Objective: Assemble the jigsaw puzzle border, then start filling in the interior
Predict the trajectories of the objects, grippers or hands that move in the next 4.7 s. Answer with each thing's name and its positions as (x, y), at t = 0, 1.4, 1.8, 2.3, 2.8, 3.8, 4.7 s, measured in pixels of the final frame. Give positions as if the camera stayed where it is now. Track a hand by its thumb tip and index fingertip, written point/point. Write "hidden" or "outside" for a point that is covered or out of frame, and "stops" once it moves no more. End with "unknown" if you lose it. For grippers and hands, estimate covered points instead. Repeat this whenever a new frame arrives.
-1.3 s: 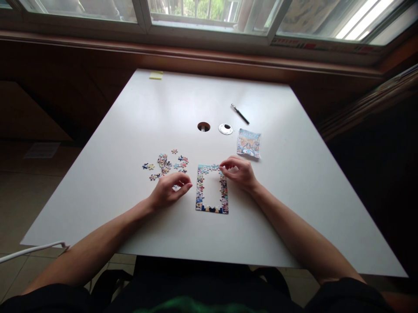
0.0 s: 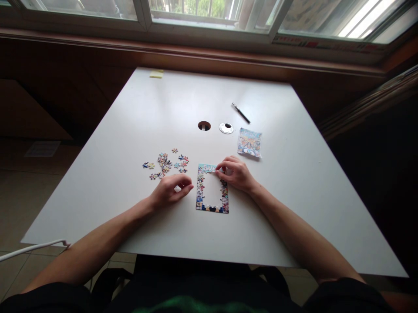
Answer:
light blue patterned jigsaw piece: hidden (176, 184) (176, 184) (181, 188) (190, 184) (221, 167) (221, 170)
left hand: (191, 187)/(190, 188) (157, 158)/(155, 160) (172, 179)/(171, 179) (178, 187)/(178, 186) (186, 186)/(190, 185) (193, 183)/(191, 187) (193, 188)/(191, 192)
right hand: (217, 171)/(217, 171) (235, 157)/(232, 163) (235, 158)/(233, 162) (233, 159)/(232, 163) (218, 176)/(219, 177) (220, 171)/(220, 169) (222, 173)/(221, 170)

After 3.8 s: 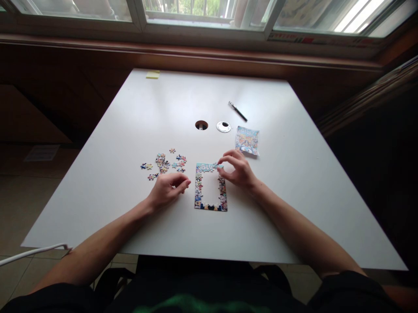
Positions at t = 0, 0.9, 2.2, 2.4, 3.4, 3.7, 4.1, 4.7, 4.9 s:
light blue patterned jigsaw piece: (219, 166) (219, 169) (195, 185) (198, 188) (223, 166) (218, 170) stops
left hand: (190, 183)/(189, 187) (191, 188)/(190, 191) (193, 189)/(199, 182) (193, 190)/(197, 186) (189, 182)/(189, 180) (190, 183)/(190, 182) stops
right hand: (218, 170)/(218, 168) (220, 172)/(219, 169) (205, 189)/(204, 186) (204, 189)/(203, 187) (224, 168)/(225, 165) (220, 172)/(220, 168) stops

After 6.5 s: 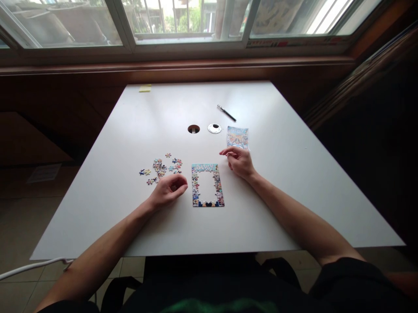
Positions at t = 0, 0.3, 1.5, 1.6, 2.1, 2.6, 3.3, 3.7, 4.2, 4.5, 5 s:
blue multicolored jigsaw piece: hidden hidden hidden hidden hidden hidden hidden (154, 162) (155, 161) (169, 163) (194, 182)
left hand: (187, 187)/(186, 188) (175, 176)/(175, 176) (164, 169)/(166, 164) (165, 171)/(167, 165) (167, 173)/(168, 170) (171, 180)/(172, 175) (155, 161)/(156, 160) (154, 162)/(155, 163) (153, 162)/(155, 162) (168, 166)/(169, 165) (194, 187)/(193, 185)
right hand: (227, 156)/(223, 155) (227, 153)/(221, 153) (228, 159)/(220, 150) (228, 159)/(220, 150) (229, 161)/(221, 151) (230, 162)/(220, 152) (230, 162)/(220, 152) (230, 161)/(220, 152) (230, 161)/(220, 152) (222, 162)/(217, 158) (201, 187)/(201, 186)

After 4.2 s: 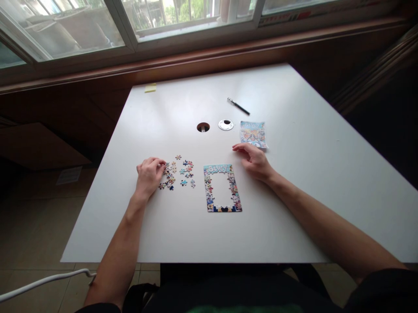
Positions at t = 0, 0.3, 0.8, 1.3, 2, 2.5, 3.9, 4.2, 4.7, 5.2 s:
blue multicolored jigsaw piece: (165, 164) (180, 167) (208, 188) (217, 172) (215, 175) stops
left hand: (164, 166)/(165, 165) (179, 171)/(180, 169) (208, 193)/(206, 190) (203, 188)/(204, 185) (204, 190)/(205, 191) (204, 190)/(205, 191) (184, 178)/(185, 178) (180, 176)/(182, 175) stops
right hand: (246, 161)/(234, 151) (237, 163)/(231, 159) (216, 192)/(215, 191) (220, 173)/(220, 175) (218, 174)/(218, 174) (218, 174)/(218, 174) (221, 171)/(221, 170) (225, 167)/(226, 167) stops

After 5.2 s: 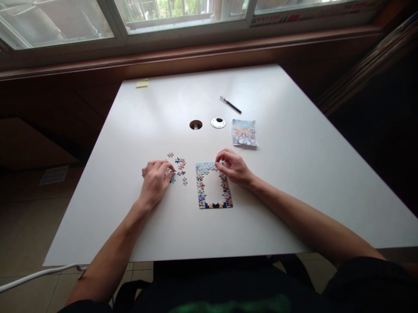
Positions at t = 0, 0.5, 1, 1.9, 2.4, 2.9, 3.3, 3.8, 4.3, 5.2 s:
turquoise jigsaw piece: (175, 172) (201, 183) (199, 187) (201, 186) (200, 190) (206, 179) (214, 170) stops
left hand: (172, 172)/(174, 170) (196, 188)/(199, 189) (198, 195)/(193, 183) (196, 192)/(200, 189) (199, 197)/(196, 192) (195, 192)/(198, 186) (190, 188)/(192, 190) stops
right hand: (217, 164)/(218, 164) (207, 187)/(206, 185) (204, 193)/(200, 189) (205, 191)/(205, 188) (204, 194)/(204, 188) (209, 181)/(208, 178) (215, 171)/(215, 170) (215, 173)/(214, 171) (215, 172)/(213, 171) (214, 172)/(213, 174)

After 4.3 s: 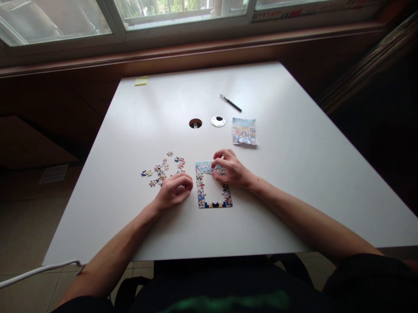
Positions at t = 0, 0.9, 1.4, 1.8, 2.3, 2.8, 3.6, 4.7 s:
blue-gray jigsaw piece: hidden hidden (185, 180) (185, 180) (186, 181) (199, 186) (200, 182) (221, 170)
left hand: (189, 188)/(192, 192) (189, 189)/(192, 191) (169, 170)/(172, 168) (181, 181)/(187, 177) (184, 181)/(186, 180) (197, 189)/(195, 184) (196, 187)/(196, 184) (188, 184)/(190, 182)
right hand: (214, 172)/(213, 170) (213, 171)/(212, 174) (224, 158)/(220, 161) (223, 159)/(219, 162) (221, 161)/(218, 164) (204, 190)/(205, 187) (206, 185)/(206, 185) (221, 170)/(222, 170)

